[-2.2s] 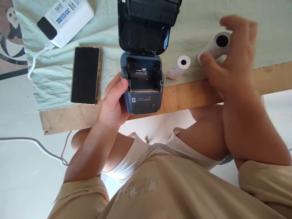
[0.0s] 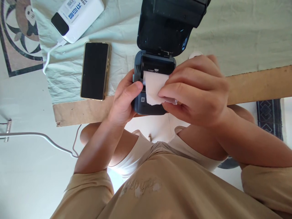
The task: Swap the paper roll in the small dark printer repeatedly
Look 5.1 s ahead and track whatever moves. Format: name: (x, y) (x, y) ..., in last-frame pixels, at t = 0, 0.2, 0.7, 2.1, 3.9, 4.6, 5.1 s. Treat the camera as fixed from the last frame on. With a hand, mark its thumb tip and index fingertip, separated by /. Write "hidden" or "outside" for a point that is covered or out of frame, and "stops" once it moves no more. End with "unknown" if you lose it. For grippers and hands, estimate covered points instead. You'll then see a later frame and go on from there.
paper roll with wide black core: (155, 83) (154, 87) (159, 88) (153, 107) (272, 13) (217, 50) (217, 50)
left hand: (132, 75)/(148, 79) (142, 81)/(149, 77) (150, 89)/(148, 76) unknown
right hand: (168, 84)/(163, 98) (158, 99)/(155, 107) (194, 57)/(180, 51) (160, 96)/(163, 59) (242, 5)/(249, 12) (196, 71)/(199, 38) (183, 68)/(198, 35)

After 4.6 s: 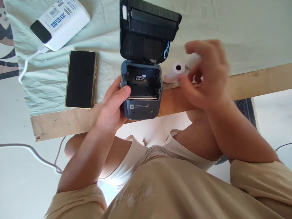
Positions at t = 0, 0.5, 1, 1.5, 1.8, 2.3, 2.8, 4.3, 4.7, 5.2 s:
paper roll with narrow core: (175, 72) (179, 68) (159, 69) (140, 84) (140, 92) (149, 95) (143, 111) (142, 90) (143, 91) (158, 83)
left hand: (131, 78)/(137, 82) (129, 78)/(136, 78) (121, 79)/(133, 84) (126, 80)/(135, 85) (126, 90)/(136, 82) (146, 108)/(132, 65) (131, 93)/(131, 66) (118, 70)/(135, 78) (132, 79)/(139, 78) (124, 78)/(139, 81)
right hand: (179, 78)/(178, 51) (168, 76)/(177, 48) (153, 88)/(153, 58) (150, 79)/(147, 88) (145, 102)/(144, 112) (175, 44)/(159, 38) (151, 101)/(148, 70) (164, 80)/(167, 70) (151, 81)/(147, 79) (161, 91)/(168, 70)

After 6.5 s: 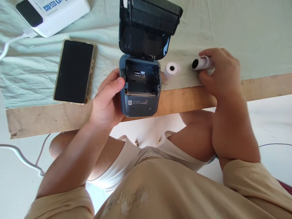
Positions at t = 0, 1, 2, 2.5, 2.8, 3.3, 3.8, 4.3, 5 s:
small dark portable printer: (141, 84) (140, 85) (141, 86) (143, 85) (143, 84) (143, 85) (144, 86) (144, 86) (147, 86)
paper roll with wide black core: (203, 63) (176, 54) (142, 80) (143, 91) (145, 93) (139, 111) (142, 113) (137, 111) (148, 87)
left hand: (117, 68)/(134, 72) (123, 69)/(134, 75) (127, 70)/(133, 79) (145, 95)/(134, 66) (146, 98)/(126, 60) (136, 81)/(133, 79) (127, 83)/(140, 71) (120, 65)/(131, 81) (131, 77)/(139, 76)
right hand: (201, 75)/(197, 56) (189, 94)/(177, 47) (151, 75)/(149, 79) (175, 73)/(164, 54) (166, 66)/(158, 72) (150, 94)/(144, 69) (151, 93)/(147, 84) (150, 97)/(143, 83) (153, 88)/(151, 84)

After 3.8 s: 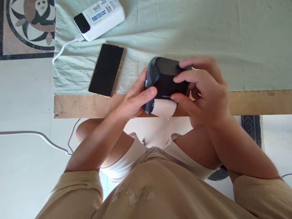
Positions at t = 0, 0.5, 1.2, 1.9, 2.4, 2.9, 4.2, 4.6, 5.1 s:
paper roll with wide black core: (164, 108) (156, 107) (167, 86) (254, 57) (223, 58) (227, 61) stops
paper roll with narrow core: (192, 73) (192, 73) (192, 73) (192, 73) (192, 73) (187, 72) (201, 69) (212, 66) (172, 72)
left hand: (155, 80)/(165, 71) (147, 65)/(153, 79) (156, 75)/(162, 76) (150, 71)/(160, 73) (144, 65)/(163, 74) (142, 70)/(164, 69) (140, 62)/(160, 73) (140, 66)/(160, 76) (147, 71)/(159, 76)
right hand: (171, 92)/(169, 83) (169, 96)/(165, 82) (172, 88)/(171, 84) (251, 49)/(222, 39) (214, 68)/(224, 52) (180, 78)/(179, 66) (197, 67)/(196, 61) (194, 78)/(210, 61) (173, 79)/(170, 74)

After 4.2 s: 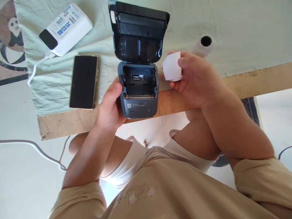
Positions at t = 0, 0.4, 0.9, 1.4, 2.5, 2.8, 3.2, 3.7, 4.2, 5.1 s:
small dark portable printer: (139, 88) (139, 88) (141, 89) (140, 88) (143, 88) (142, 90) (141, 91) (142, 89) (140, 90) (146, 92)
paper roll with narrow core: (173, 66) (183, 61) (145, 75) (140, 90) (145, 107) (142, 115) (142, 113) (144, 110) (137, 112) (150, 93)
left hand: (107, 73)/(134, 78) (109, 76)/(135, 81) (118, 79)/(135, 81) (118, 79)/(134, 82) (144, 109)/(136, 78) (127, 94)/(134, 81) (132, 87)/(136, 85) (114, 74)/(135, 81) (116, 73)/(129, 86) (130, 82)/(140, 88)
right hand: (168, 66)/(169, 58) (170, 76)/(181, 57) (150, 81)/(145, 77) (146, 97)/(146, 105) (152, 99)/(152, 90) unknown

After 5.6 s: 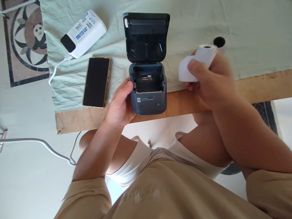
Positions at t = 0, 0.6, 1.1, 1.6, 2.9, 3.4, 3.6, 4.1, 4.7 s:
paper roll with wide black core: (219, 44) (219, 44) (219, 49) hidden (155, 96) (153, 107) (150, 112) stops
paper roll with narrow core: (201, 61) (181, 72) stops
left hand: (131, 76)/(140, 81) (134, 76)/(142, 79) (136, 77)/(143, 80) (135, 77)/(142, 79) (154, 105)/(147, 82) (149, 99)/(144, 80) (144, 88)/(143, 82) (145, 96)/(147, 82) (129, 76)/(142, 81)
right hand: (183, 64)/(185, 60) (216, 54)/(219, 41) (210, 58)/(217, 28) unknown

